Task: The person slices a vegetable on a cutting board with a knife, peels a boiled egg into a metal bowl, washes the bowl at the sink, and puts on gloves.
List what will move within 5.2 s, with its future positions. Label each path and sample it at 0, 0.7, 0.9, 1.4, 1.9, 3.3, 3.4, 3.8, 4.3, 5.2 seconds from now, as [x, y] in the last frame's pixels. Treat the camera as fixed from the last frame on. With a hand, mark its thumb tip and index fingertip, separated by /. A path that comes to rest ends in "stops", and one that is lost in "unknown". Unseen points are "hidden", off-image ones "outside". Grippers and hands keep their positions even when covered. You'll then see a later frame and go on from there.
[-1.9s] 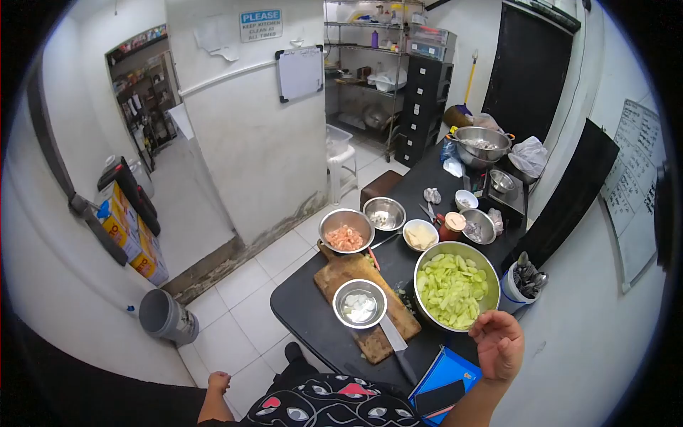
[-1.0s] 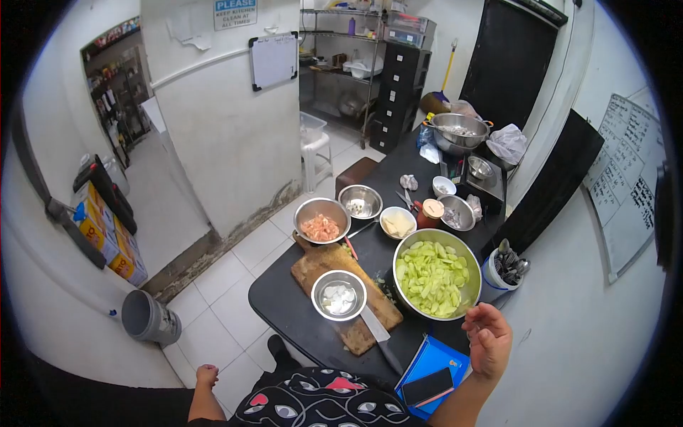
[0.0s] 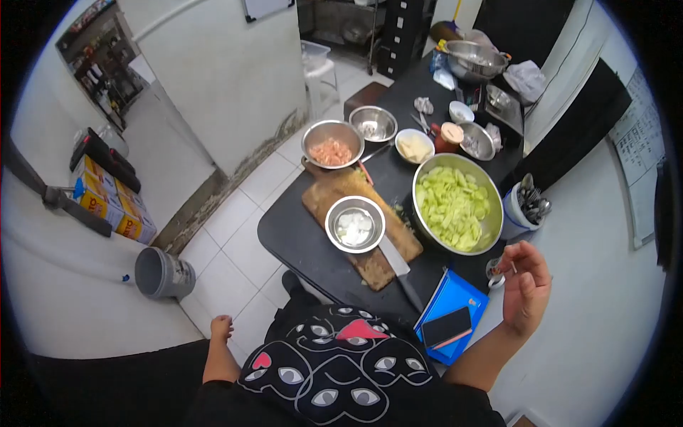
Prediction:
wooden cutting board: [361, 224] [361, 224] [361, 224] [346, 208] [342, 222] [343, 240] stops
left hand: [229, 319]/[230, 318] [230, 269]/[229, 267] [274, 229]/[274, 222] [314, 195]/[310, 182] [306, 203]/[304, 191] [307, 204]/[304, 192] [307, 205]/[304, 193] [306, 205]/[303, 193] [306, 206]/[302, 195] [393, 222]/[406, 212]
right hand: [526, 280]/[523, 243] [421, 269]/[425, 260] [410, 270]/[415, 262] [390, 202]/[386, 199] [382, 203]/[378, 204] [375, 193]/[368, 186] [371, 191]/[364, 184] [374, 191]/[370, 189] [376, 196]/[376, 191] [408, 229]/[415, 221]

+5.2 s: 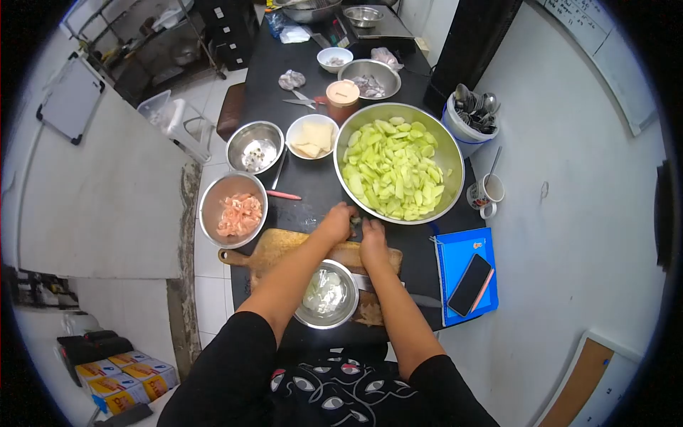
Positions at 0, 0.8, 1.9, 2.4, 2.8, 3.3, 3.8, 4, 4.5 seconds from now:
small steel bowl: [327, 295] [327, 295] [327, 295] [327, 295] [327, 295] [327, 295] [321, 292] [316, 293] [293, 329]
eggshell pieces and vegetable scraps: [324, 291] [324, 291] [324, 291] [324, 291] [324, 291] [324, 291] [323, 296] [319, 297] [298, 332]
left hand: [350, 235]/[354, 215] [333, 259]/[332, 249] [337, 222]/[334, 221] [330, 271]/[339, 264] [336, 243]/[338, 238] [311, 297]/[317, 293] [298, 304]/[295, 281] [293, 308]/[289, 285] [277, 351]/[270, 335]
right hand: [370, 232]/[370, 217] [346, 262]/[341, 250] [377, 261]/[373, 256] [376, 256]/[374, 254] [377, 253]/[375, 251] [348, 298]/[339, 291] [392, 324]/[391, 315] [393, 329]/[395, 322] [382, 333]/[383, 327]

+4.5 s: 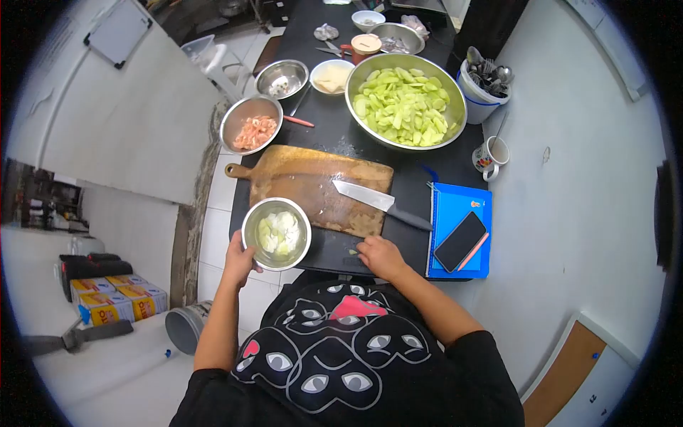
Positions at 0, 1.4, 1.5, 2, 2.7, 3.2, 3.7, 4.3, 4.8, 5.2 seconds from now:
small steel bowl: [276, 234] [191, 285] [173, 286] [144, 248] [142, 153] [156, 85] [188, 47] [221, 10] outside outside
eggshell pieces and vegetable scraps: [279, 233] [198, 283] [181, 284] [150, 249] [147, 157] [160, 89] [193, 51] [223, 15] outside outside
left hand: [255, 248]/[253, 232] [195, 300]/[189, 288] [178, 300]/[174, 288] [139, 264]/[138, 255] [131, 165]/[134, 157] [147, 91]/[153, 85] [179, 52]/[185, 48] [211, 14]/[217, 12] outside outside
right hand: [362, 259]/[364, 252] [196, 276]/[193, 273] [178, 277]/[174, 273] [145, 211]/[143, 208] [156, 130]/[157, 129] [168, 88]/[170, 87] [213, 41]/[215, 40] [239, 12]/[242, 11] [242, 1]/[245, 2] outside

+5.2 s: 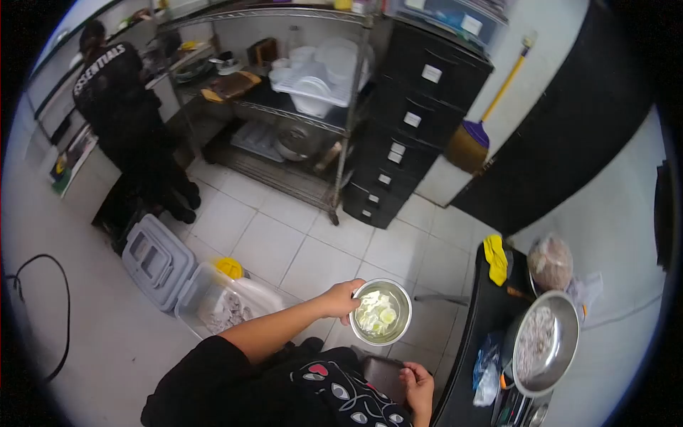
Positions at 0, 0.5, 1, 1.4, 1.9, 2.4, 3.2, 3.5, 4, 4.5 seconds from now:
small steel bowl: [380, 312] [384, 234] [383, 190] [366, 173] [349, 177] [347, 185] [348, 188] [342, 187] [337, 188] [333, 185]
eggshell pieces and vegetable scraps: [377, 314] [383, 238] [384, 193] [365, 176] [359, 184] [359, 196] [358, 206] hidden hidden hidden
left hand: [357, 303]/[368, 291] [361, 233]/[361, 220] [364, 185]/[361, 177] [346, 158]/[351, 143] [352, 177]/[354, 166] [359, 184]/[356, 180] [364, 202]/[361, 197] [358, 199]/[355, 199] stops
right hand: [406, 371]/[405, 366] [417, 251]/[414, 234] [405, 207]/[397, 192] [387, 186]/[381, 172] [372, 190]/[368, 172] [371, 197]/[365, 180] [372, 199]/[366, 182] [367, 198]/[361, 181] [363, 201]/[358, 183] [359, 196]/[351, 179]

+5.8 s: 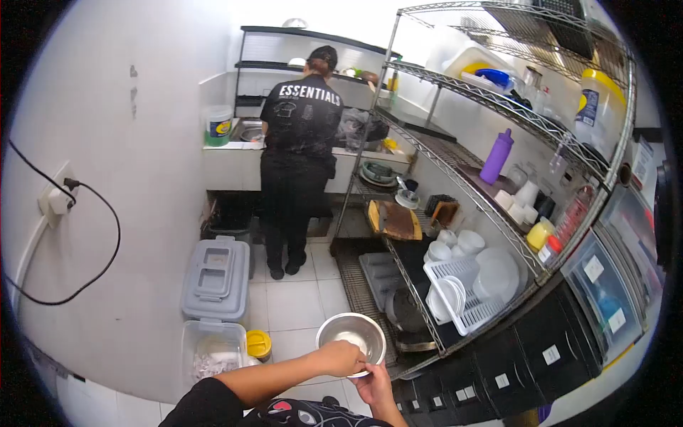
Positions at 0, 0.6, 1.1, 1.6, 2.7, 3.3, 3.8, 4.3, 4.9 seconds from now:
small steel bowl: [351, 344] [374, 314] [360, 307] [330, 275] [352, 263] [356, 264] stops
left hand: [364, 367]/[358, 365] [387, 332]/[381, 332] [376, 322]/[371, 322] [347, 290]/[336, 294] [372, 273]/[360, 279] [378, 274]/[366, 280] [377, 274]/[367, 279] [377, 273]/[369, 276] [379, 272]/[371, 273]
right hand: [367, 366]/[370, 346] [390, 331]/[389, 314] [377, 321]/[375, 306] [346, 290]/[345, 277] [372, 273]/[365, 262] [375, 274]/[369, 263] [377, 272]/[370, 260] stops

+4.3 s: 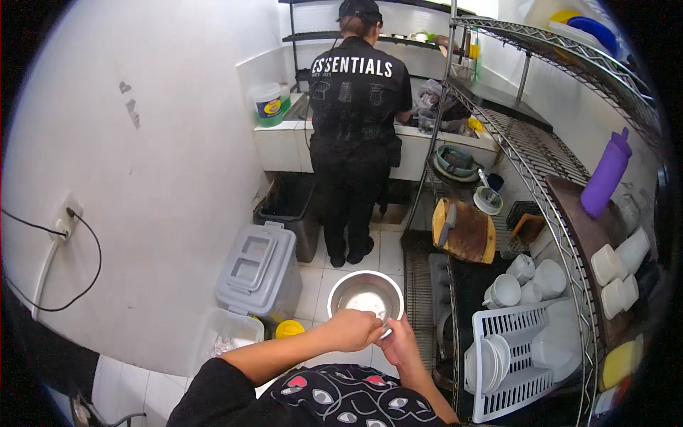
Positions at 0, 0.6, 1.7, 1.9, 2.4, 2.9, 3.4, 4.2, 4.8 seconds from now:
small steel bowl: [366, 304] [367, 303] [351, 310] [348, 312] [359, 309] [362, 306] [344, 292] [352, 230] [351, 200]
eggshell pieces and vegetable scraps: hidden hidden hidden hidden [364, 316] [365, 298] [346, 292] [357, 223] [287, 181]
left hand: [382, 332]/[373, 330] [382, 334]/[373, 330] [369, 337]/[359, 333] [366, 333]/[357, 332] [375, 296]/[368, 308] [377, 274]/[374, 286] [359, 268]/[353, 280] [366, 202]/[366, 214] [281, 171]/[285, 174]
right hand: [390, 320]/[389, 303] [390, 319]/[393, 302] [374, 326]/[373, 309] [372, 327]/[372, 309] [381, 324]/[381, 308] [382, 322]/[385, 303] [361, 309]/[365, 291] [371, 238]/[371, 228] [365, 204]/[366, 201]

